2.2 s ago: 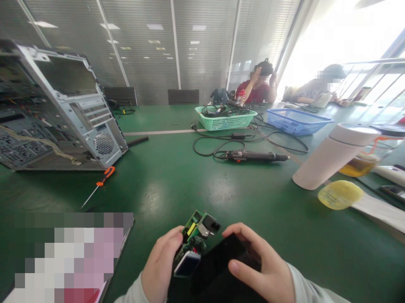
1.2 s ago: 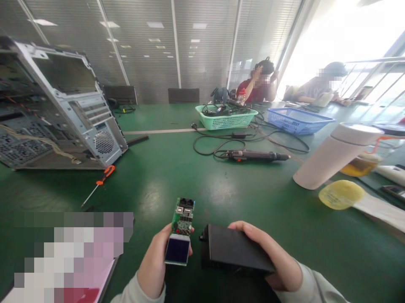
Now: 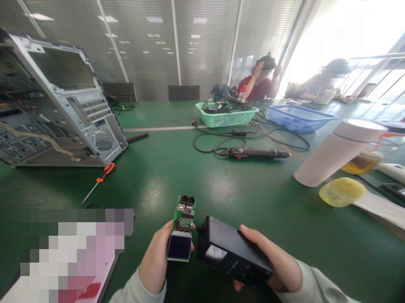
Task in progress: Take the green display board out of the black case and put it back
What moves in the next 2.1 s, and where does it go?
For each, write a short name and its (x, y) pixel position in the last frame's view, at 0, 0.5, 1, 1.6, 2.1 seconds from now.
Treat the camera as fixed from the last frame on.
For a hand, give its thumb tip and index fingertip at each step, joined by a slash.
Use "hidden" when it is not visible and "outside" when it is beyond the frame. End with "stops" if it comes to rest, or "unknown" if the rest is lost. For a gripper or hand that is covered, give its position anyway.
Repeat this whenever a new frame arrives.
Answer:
left hand: (180, 224)/(193, 227) (179, 239)/(185, 226) (183, 236)/(189, 231) (174, 236)/(183, 224) (172, 236)/(183, 224)
right hand: (232, 223)/(223, 260) (234, 224)/(224, 262) (238, 220)/(217, 256) (239, 233)/(223, 242) (237, 230)/(221, 248)

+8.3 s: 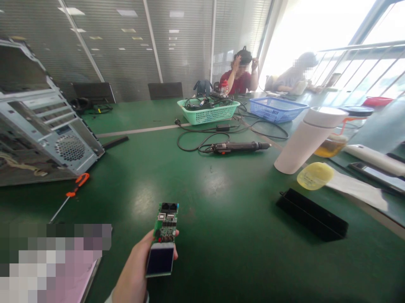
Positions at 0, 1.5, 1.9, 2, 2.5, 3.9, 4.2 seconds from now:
green display circuit board: (165, 238) (170, 240) (170, 241) (170, 240) (182, 236) (337, 206) hidden
left hand: (162, 226)/(172, 236) (163, 233)/(174, 236) (163, 233)/(174, 236) (160, 232)/(173, 232) (179, 246)/(176, 232) (182, 250)/(190, 242) (181, 251)/(191, 245)

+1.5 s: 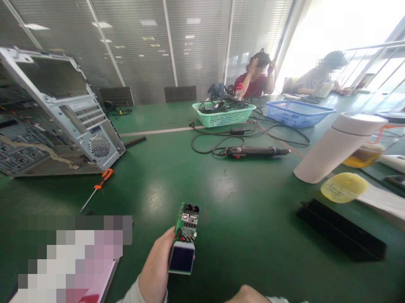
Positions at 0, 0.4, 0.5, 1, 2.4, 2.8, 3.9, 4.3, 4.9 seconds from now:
green display circuit board: (185, 238) (186, 239) (185, 238) (198, 235) (373, 222) hidden hidden hidden (301, 220)
black plastic case: (340, 230) (340, 230) (340, 230) (340, 230) (340, 230) (340, 230) hidden hidden (297, 235)
left hand: (179, 230)/(189, 234) (179, 230)/(188, 234) (177, 229)/(188, 230) (196, 244)/(193, 230) (199, 249)/(206, 242) (198, 250)/(207, 245) (198, 253)/(208, 249) (197, 254)/(207, 250) (199, 255)/(205, 238)

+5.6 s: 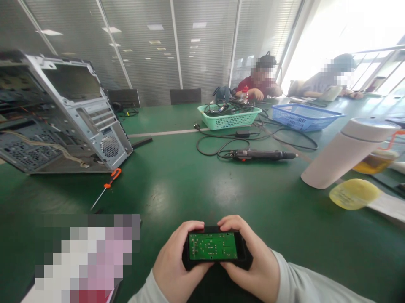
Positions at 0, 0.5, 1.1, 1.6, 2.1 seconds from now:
green display circuit board: (213, 246) (215, 236) (217, 238) (217, 241) (220, 252)
black plastic case: (215, 248) (214, 238) (215, 239) (210, 245) (217, 268)
left hand: (203, 257)/(204, 229) (198, 250)/(198, 221) (199, 252)/(201, 236) (198, 251)/(199, 238) (218, 273)/(209, 241)
right hand: (232, 261)/(223, 235) (227, 243)/(222, 220) (221, 249)/(221, 223) (222, 251)/(220, 227) (235, 251)/(229, 230)

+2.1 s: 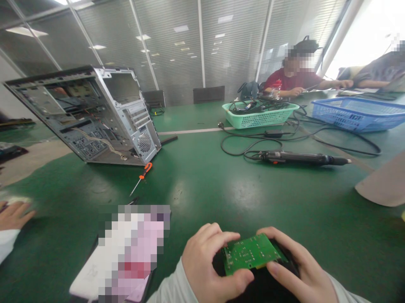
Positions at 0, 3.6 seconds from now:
green display circuit board: (253, 254) (224, 221)
left hand: (253, 274)/(240, 241) (216, 230)/(229, 231)
right hand: (270, 257)/(261, 234) (311, 254)/(297, 238)

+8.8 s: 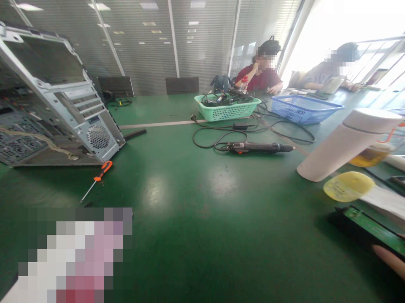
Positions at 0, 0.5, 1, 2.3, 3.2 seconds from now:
green display circuit board: hidden hidden (304, 214) (212, 243) (217, 234)
black plastic case: hidden hidden (303, 221) (215, 242) (219, 236)

